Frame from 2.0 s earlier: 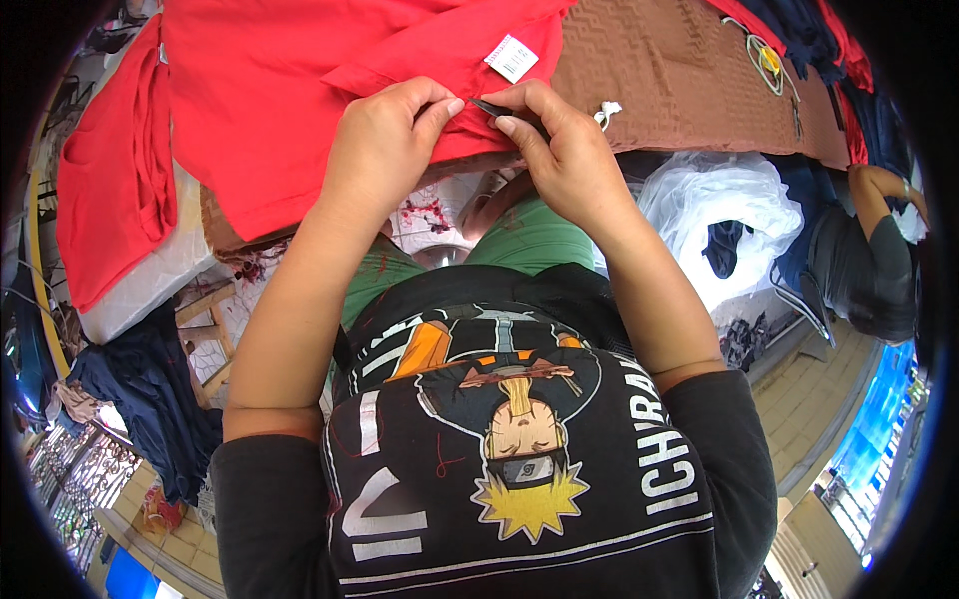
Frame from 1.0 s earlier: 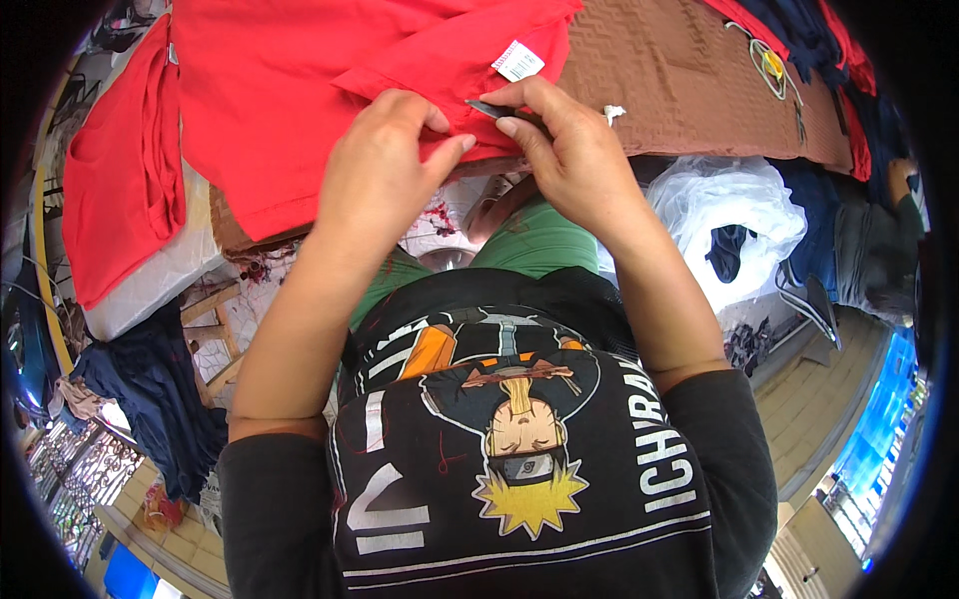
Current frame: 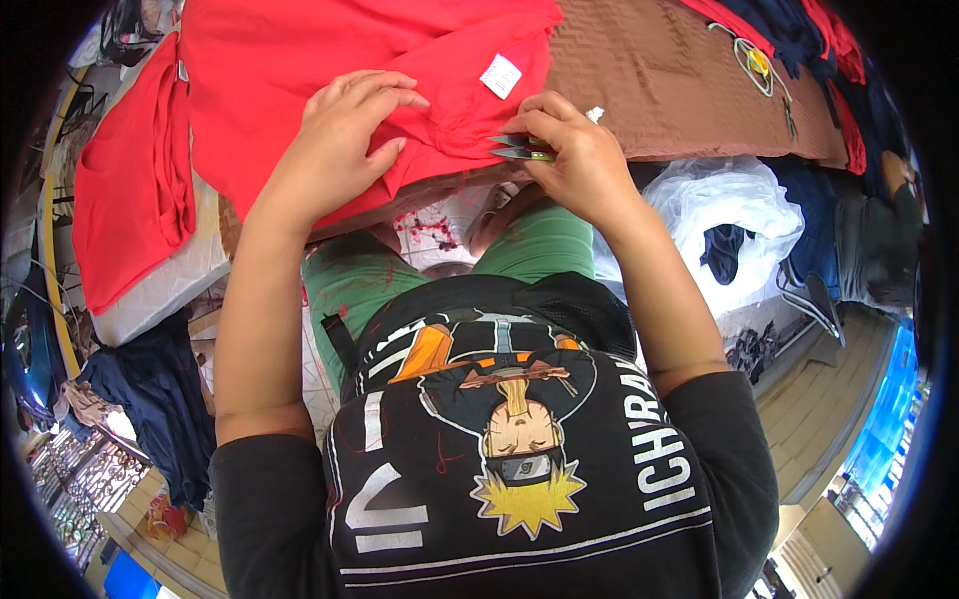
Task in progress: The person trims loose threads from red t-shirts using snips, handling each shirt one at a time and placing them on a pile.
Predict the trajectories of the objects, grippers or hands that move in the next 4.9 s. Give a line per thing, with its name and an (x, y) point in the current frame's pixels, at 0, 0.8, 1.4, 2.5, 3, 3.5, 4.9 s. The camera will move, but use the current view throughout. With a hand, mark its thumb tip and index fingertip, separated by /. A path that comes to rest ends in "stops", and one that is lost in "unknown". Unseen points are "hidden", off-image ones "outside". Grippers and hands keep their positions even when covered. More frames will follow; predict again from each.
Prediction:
thread snips: (523, 148) (558, 133) (536, 113) (509, 122) (533, 100) (545, 94) (534, 121)
red t-shirt with white tag: (348, 60) (356, 63) (354, 60) (345, 54) (344, 37) (351, 48) (353, 43)
left hand: (400, 131)/(412, 110) (486, 145)/(479, 118) (480, 132)/(476, 122) (472, 103)/(464, 99) (497, 171)/(473, 143) (437, 190)/(438, 168) (492, 188)/(480, 151)
right hand: (516, 158)/(517, 131) (526, 127)/(535, 122) (521, 120)/(527, 99) (510, 127)/(511, 115) (523, 105)/(524, 88) (534, 103)/(532, 82) (505, 132)/(516, 107)

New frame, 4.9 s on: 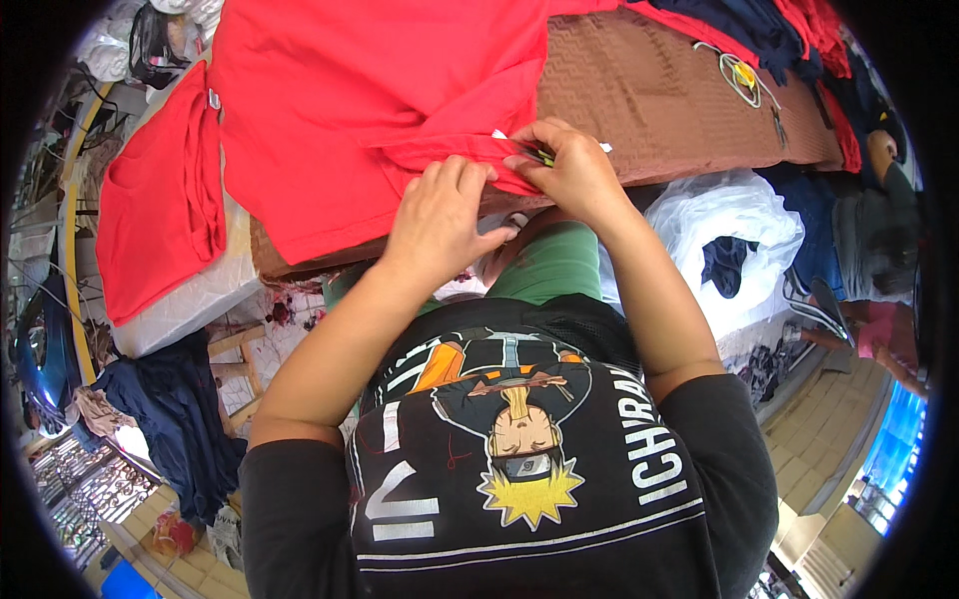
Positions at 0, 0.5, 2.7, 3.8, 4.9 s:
thread snips: (536, 151) (627, 108) (455, 116) (433, 172) (417, 132)
red t-shirt with white tag: (375, 82) (399, 74) (406, 66) (403, 68) (390, 71)
left hand: (501, 214)/(490, 180) (460, 276)/(463, 256) (100, 528)/(46, 455) (407, 161)/(405, 158) (366, 196)/(377, 190)
right hand: (511, 162)/(520, 139) (591, 96)/(588, 98) (446, 121)/(428, 109) (440, 181)/(431, 157) (424, 138)/(419, 123)

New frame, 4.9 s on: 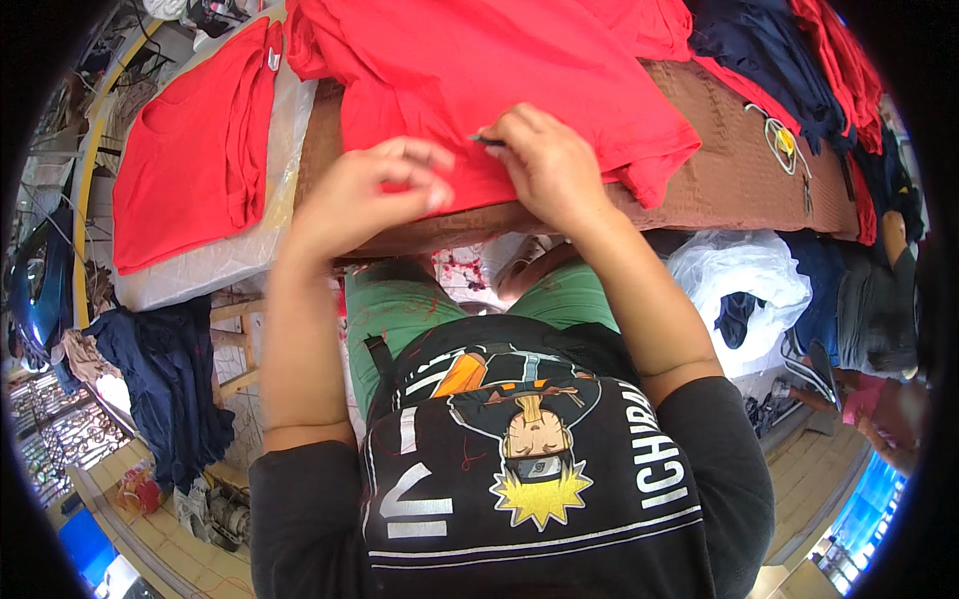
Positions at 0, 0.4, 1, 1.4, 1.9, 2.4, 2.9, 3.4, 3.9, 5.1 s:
thread snips: (493, 142) (473, 159) (466, 191) (488, 171) (607, 141) (676, 119) (510, 155) (505, 167) (516, 166) (626, 109)
red t-shirt with white tag: (479, 75) (479, 86) (478, 89) (481, 92) (496, 80) (505, 79) (508, 92) (507, 89) (504, 88) (500, 86)
left hand: (436, 196)/(444, 192) (420, 189)/(414, 173) (416, 178)/(415, 182) (381, 276)/(394, 269) (349, 149)/(353, 142) (362, 136)/(352, 119) (488, 181)/(467, 156) (457, 148)/(456, 155) (458, 190)/(451, 185) (280, 122)/(340, 141)
right hand: (498, 150)/(497, 134) (468, 171)/(469, 151) (460, 201)/(461, 180) (479, 180)/(482, 161) (591, 141)/(595, 123) (647, 113)/(671, 102) (500, 163)/(498, 143) (503, 172)/(497, 156) (510, 174)/(502, 155) (612, 111)/(618, 89)

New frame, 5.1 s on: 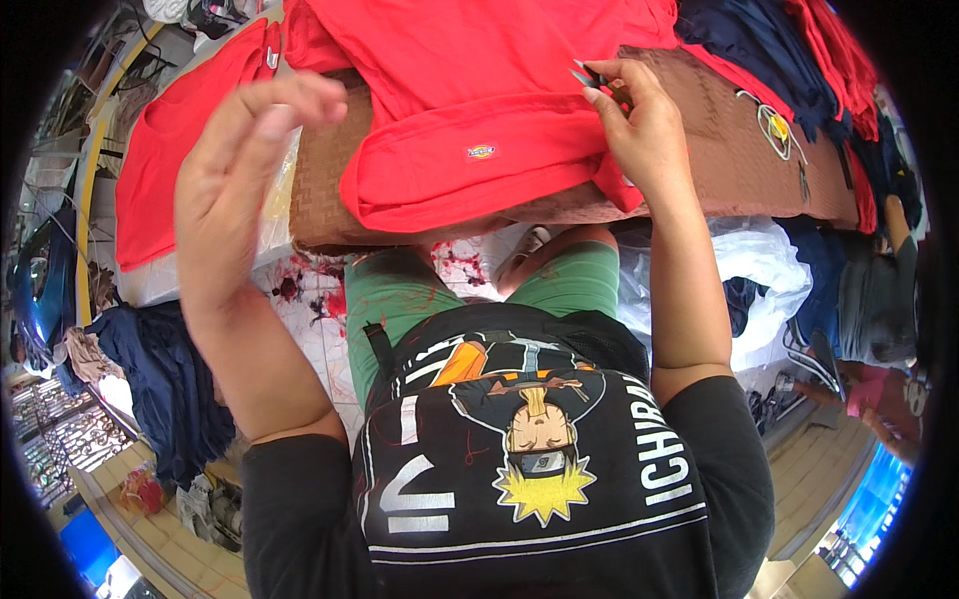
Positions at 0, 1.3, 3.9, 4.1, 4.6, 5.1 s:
thread snips: (604, 88) (738, 51) (641, 166) (674, 231) (646, 170) (630, 176)
red t-shirt with white tag: (479, 75) outside (481, 59) (440, 85) (447, 90) (448, 92)
left hand: (264, 111)/(322, 128) (330, 167)/(347, 142) (609, 190)/(646, 136) (583, 167)/(590, 131) (598, 171)/(590, 132) (590, 161)/(589, 127)
right hand: (590, 92)/(595, 70) (713, 20)/(717, 25) (619, 154)/(614, 157) (663, 176)/(649, 195) (609, 163)/(609, 150) (602, 162)/(606, 153)

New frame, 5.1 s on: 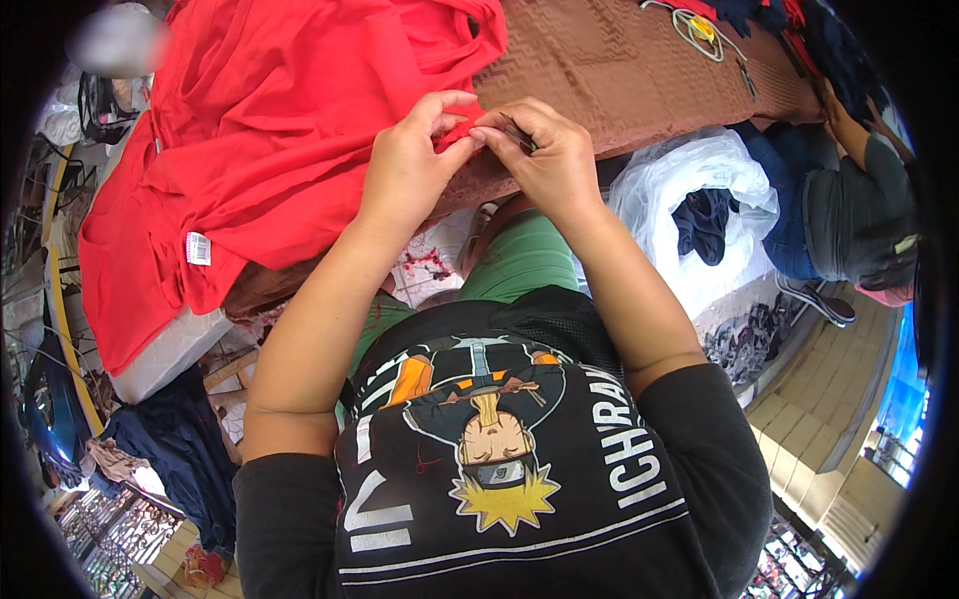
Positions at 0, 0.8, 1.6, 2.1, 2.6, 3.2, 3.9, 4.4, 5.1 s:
thread snips: (520, 138) (523, 144) (517, 154) (530, 161) (528, 149) (536, 149) (552, 150) (529, 156) (575, 172)
left hand: (474, 136)/(464, 99) (476, 152)/(475, 139) (475, 152)/(473, 149) (473, 195)/(465, 153) (490, 155)/(487, 144) (474, 149)/(458, 121) (487, 147)/(484, 150) (492, 150)/(486, 153) (417, 270)/(399, 230)
right hand: (482, 134)/(485, 122) (501, 149)/(499, 137) (513, 165)/(508, 146) (518, 174)/(496, 144) (498, 160)/(497, 153) (502, 158)/(503, 154) (532, 166)/(530, 144) (509, 173)/(510, 156) (540, 189)/(536, 165)

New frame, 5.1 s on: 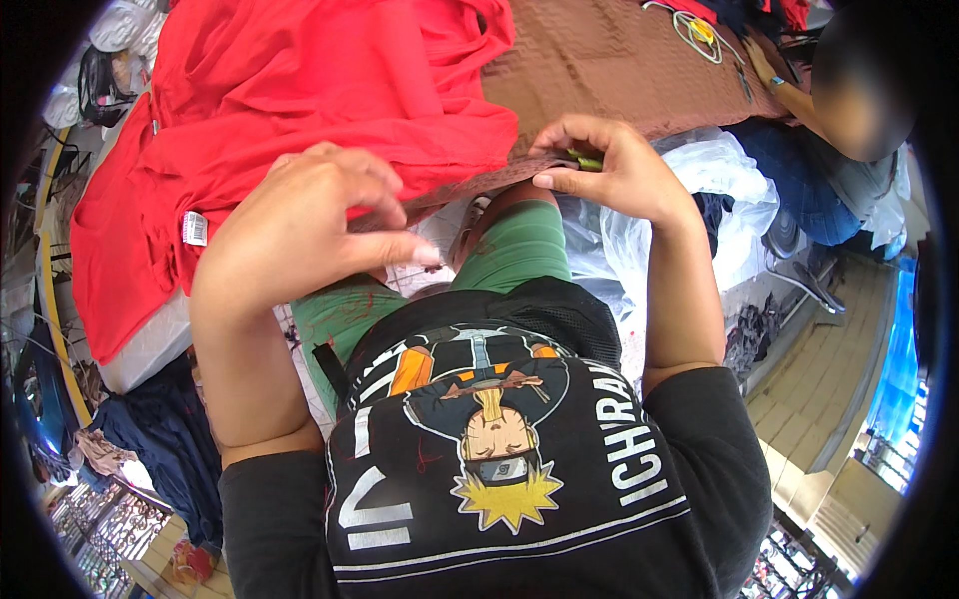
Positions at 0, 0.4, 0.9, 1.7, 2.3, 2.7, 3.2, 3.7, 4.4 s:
thread snips: (572, 159) (534, 157) (539, 152) (527, 139) (552, 120) (499, 149) (505, 145) (486, 174) (488, 158)
left hand: (414, 253)/(397, 212) (468, 162)/(460, 143) (474, 146)/(475, 132) (476, 145)/(476, 140) (455, 186)/(422, 159) (438, 170)/(431, 152) (444, 186)/(414, 172) (429, 193)/(428, 178) (429, 185)/(431, 174)
right hand: (538, 175)/(534, 152) (502, 170)/(502, 149) (505, 163)/(504, 147) (511, 155)/(514, 140) (540, 143)/(528, 111) (492, 167)/(477, 143) (493, 163)/(480, 138) (482, 188)/(477, 164) (484, 173)/(474, 144)

